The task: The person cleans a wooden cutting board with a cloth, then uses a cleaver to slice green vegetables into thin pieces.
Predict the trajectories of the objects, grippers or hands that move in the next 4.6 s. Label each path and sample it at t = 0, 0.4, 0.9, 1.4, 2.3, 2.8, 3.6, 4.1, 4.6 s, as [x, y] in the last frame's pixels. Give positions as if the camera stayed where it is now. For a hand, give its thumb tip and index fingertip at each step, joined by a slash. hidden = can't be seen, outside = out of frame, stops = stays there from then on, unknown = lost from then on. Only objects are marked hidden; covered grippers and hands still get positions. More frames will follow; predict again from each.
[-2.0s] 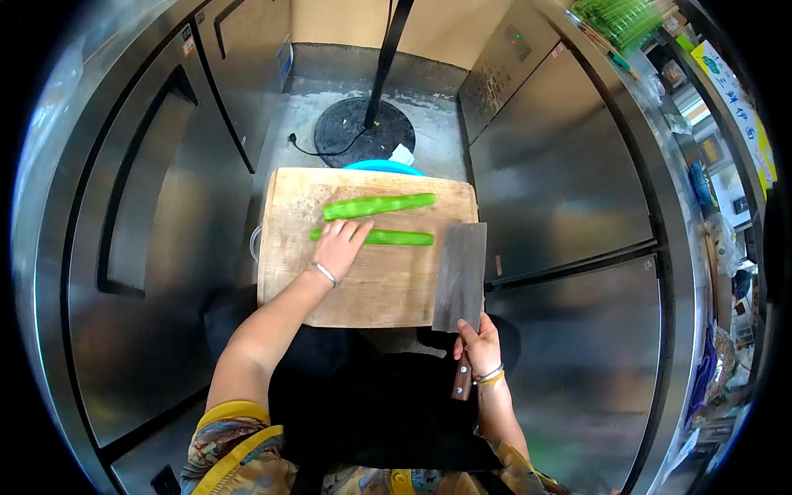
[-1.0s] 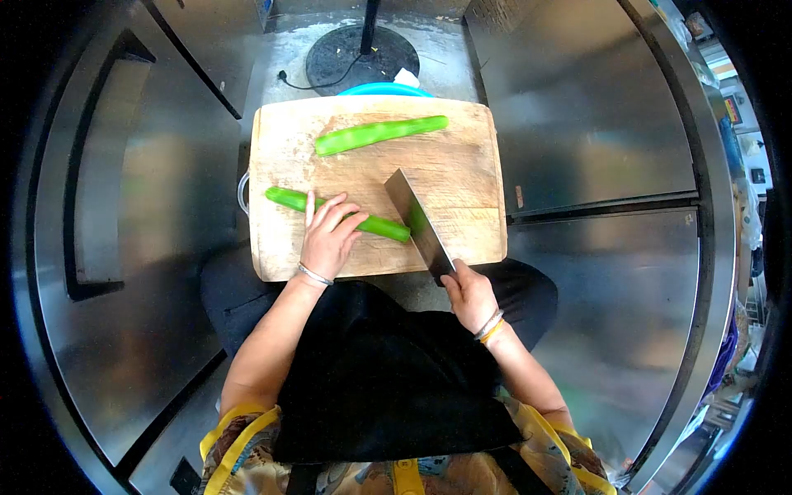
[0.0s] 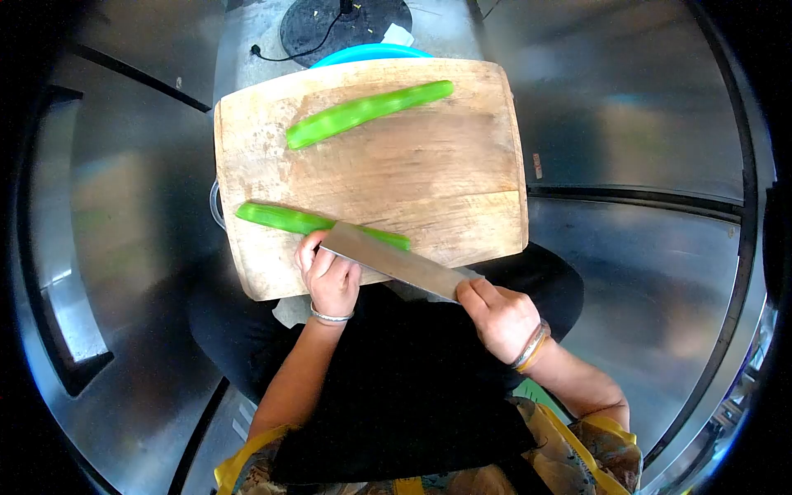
steel cleaver with wooden handle: [402, 266] [400, 262] [378, 243] [399, 264] [378, 241] [404, 265] [399, 230] [392, 257] [380, 225]
left hand: [355, 260]/[355, 251] [358, 256]/[356, 247] [368, 254]/[360, 247] [359, 253]/[356, 245] [368, 252]/[359, 244] [359, 254]/[355, 244] [368, 250]/[360, 241] stops
right hand: [479, 306]/[465, 292] [476, 302]/[469, 286] [458, 275]/[442, 258] [479, 302]/[469, 287] [453, 276]/[442, 262] [479, 307]/[471, 296] [450, 279]/[452, 270] [467, 300]/[459, 289] [434, 270]/[441, 263]

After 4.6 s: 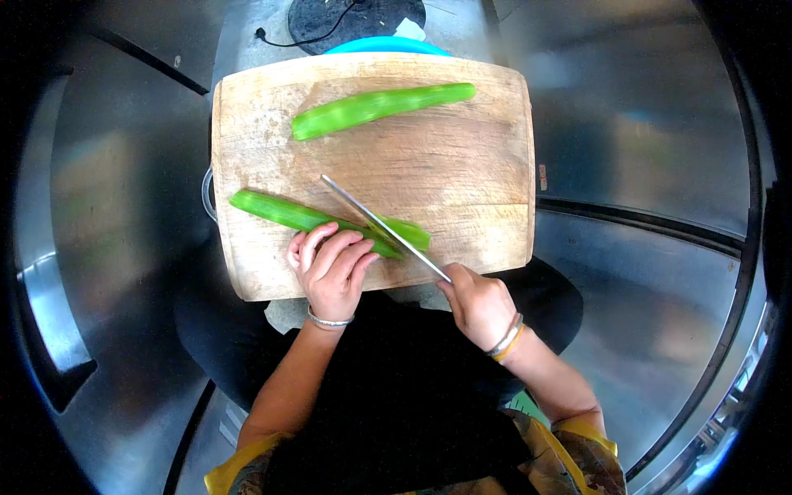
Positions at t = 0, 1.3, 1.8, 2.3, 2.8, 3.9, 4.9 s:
steel cleaver with wooden handle: [390, 231] [385, 257] [370, 229] [378, 252] [358, 227] [355, 215] [346, 214]
peeled green celtuce stalk: [314, 222] [310, 221] [308, 220] [306, 219] [303, 219] [297, 219] [294, 218]
left hand: [373, 254]/[366, 245] [366, 254]/[362, 247] [366, 254]/[362, 247] [361, 252]/[357, 244] [358, 253]/[354, 244] [347, 249]/[343, 241] [341, 248]/[339, 240]
right hand: [444, 284]/[452, 276] [449, 306]/[455, 300] [429, 278]/[432, 267] [441, 302]/[445, 294] [420, 277]/[421, 264] [412, 272]/[417, 259] [402, 267]/[408, 257]

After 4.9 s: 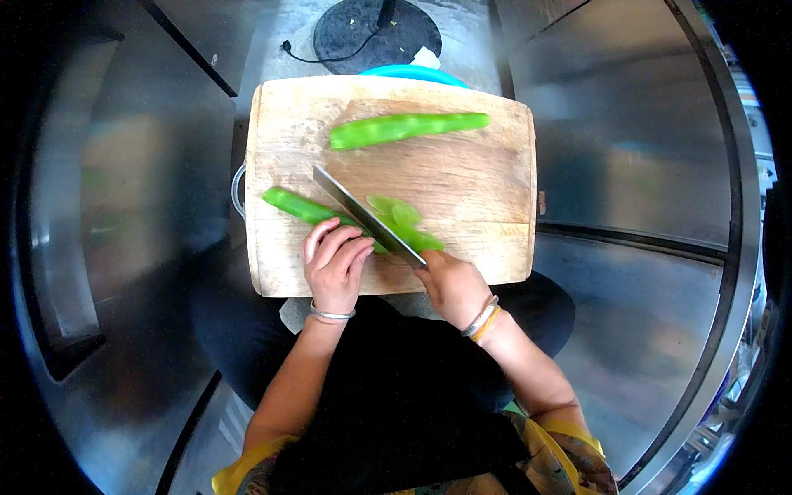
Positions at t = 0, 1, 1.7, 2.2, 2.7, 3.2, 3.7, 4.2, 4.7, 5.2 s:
steel cleaver with wooden handle: [372, 220] [369, 217] [369, 237] [369, 215] [372, 237] [348, 218] [361, 231] [358, 230] [356, 212] [352, 227]
peeled green celtuce stalk: [325, 219] [323, 219] [321, 218] [321, 218] [319, 216] [314, 215] stops
left hand: [366, 250]/[366, 242] [359, 245]/[355, 237] [357, 244]/[354, 238] [355, 245]/[354, 238] [356, 243]/[353, 238] [356, 241]/[353, 235] [348, 241]/[345, 233] [347, 238]/[344, 231] stops
right hand: [420, 271]/[426, 262] [417, 272]/[423, 263] [432, 289]/[432, 280] [417, 273]/[425, 262] [431, 290]/[435, 283] [404, 263]/[411, 256] [419, 284]/[423, 275] [415, 281]/[421, 273] [409, 268]/[418, 257] [412, 278]/[419, 268]

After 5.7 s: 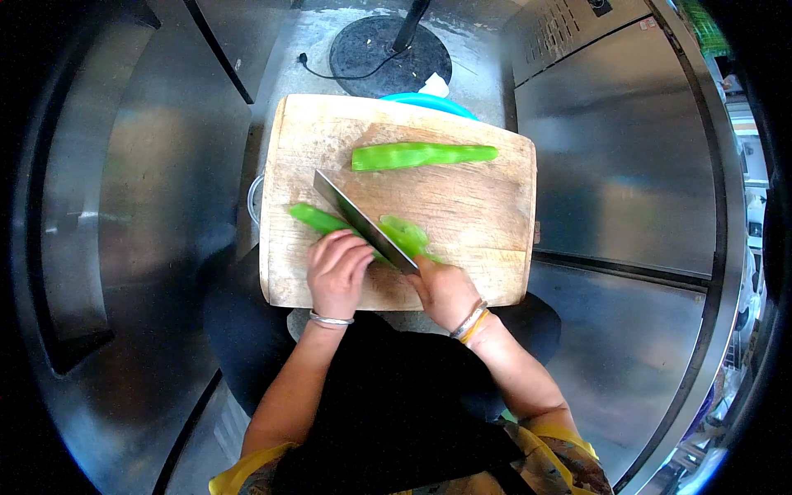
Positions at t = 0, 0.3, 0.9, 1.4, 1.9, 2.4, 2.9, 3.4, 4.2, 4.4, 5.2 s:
steel cleaver with wooden handle: [368, 225] [398, 229] [408, 254] [384, 230] [396, 247] [382, 235] [393, 244] [382, 237] stops
peeled green celtuce stalk: [338, 230] [363, 232] [362, 232] [359, 231] [357, 231] [355, 229] [354, 229] stops
left hand: [369, 256]/[367, 250] [391, 259]/[389, 251] [389, 259]/[387, 252] [386, 256]/[385, 250] [375, 252]/[377, 246] [377, 252]/[377, 246] [376, 251]/[374, 244] [378, 250]/[375, 243] [368, 247]/[367, 239] [368, 245]/[367, 239] [361, 245]/[361, 238]
right hand: [410, 278]/[418, 271] [440, 286]/[446, 277] [451, 308]/[456, 301] [428, 281]/[435, 273] [441, 302]/[445, 294] [427, 289]/[431, 280] [439, 299]/[444, 291] [428, 290]/[433, 282] stops

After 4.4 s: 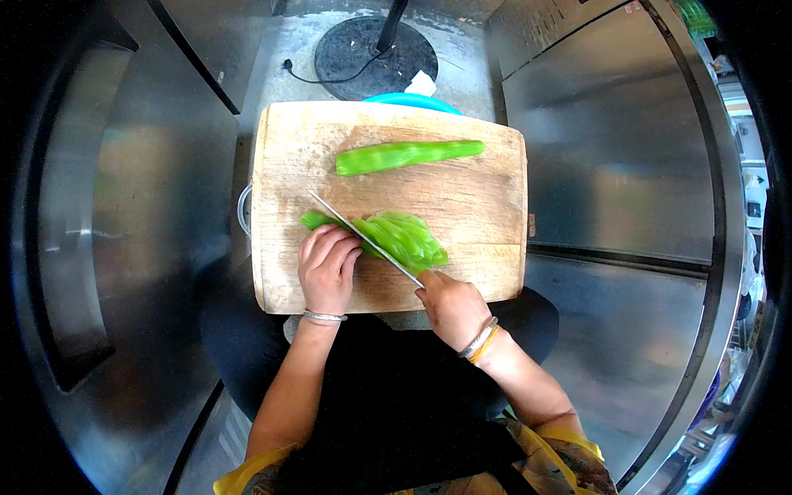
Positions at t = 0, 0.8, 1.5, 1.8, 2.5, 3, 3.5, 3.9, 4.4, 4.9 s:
steel cleaver with wooden handle: [370, 243] [370, 243] [359, 221] [365, 240] [354, 223] [371, 233] [371, 238] [370, 240] [355, 233] [352, 227]
right hand: [422, 293]/[426, 284] [421, 294]/[426, 286] [401, 273]/[407, 264] [416, 295]/[421, 281] [399, 274]/[407, 263] [417, 291]/[424, 278] [418, 295]/[424, 283] [421, 297]/[425, 286] [406, 286]/[412, 277] [399, 277]/[406, 266]

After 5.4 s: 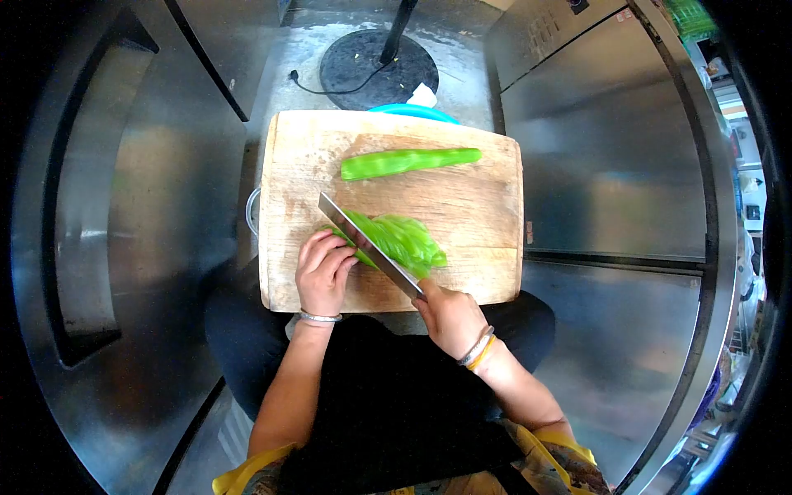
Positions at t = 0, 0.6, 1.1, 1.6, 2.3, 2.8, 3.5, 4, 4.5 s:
steel cleaver with wooden handle: [374, 249] [372, 254] [351, 226] [370, 249] [357, 226] [366, 245] [345, 226] [361, 227] [364, 239]
right hand: [418, 302]/[423, 290] [427, 307]/[424, 296] [395, 276]/[401, 263] [414, 303]/[421, 291] [398, 279]/[407, 270] [411, 300]/[418, 288] [390, 276]/[397, 266] [405, 286]/[412, 275] [410, 293]/[416, 280]

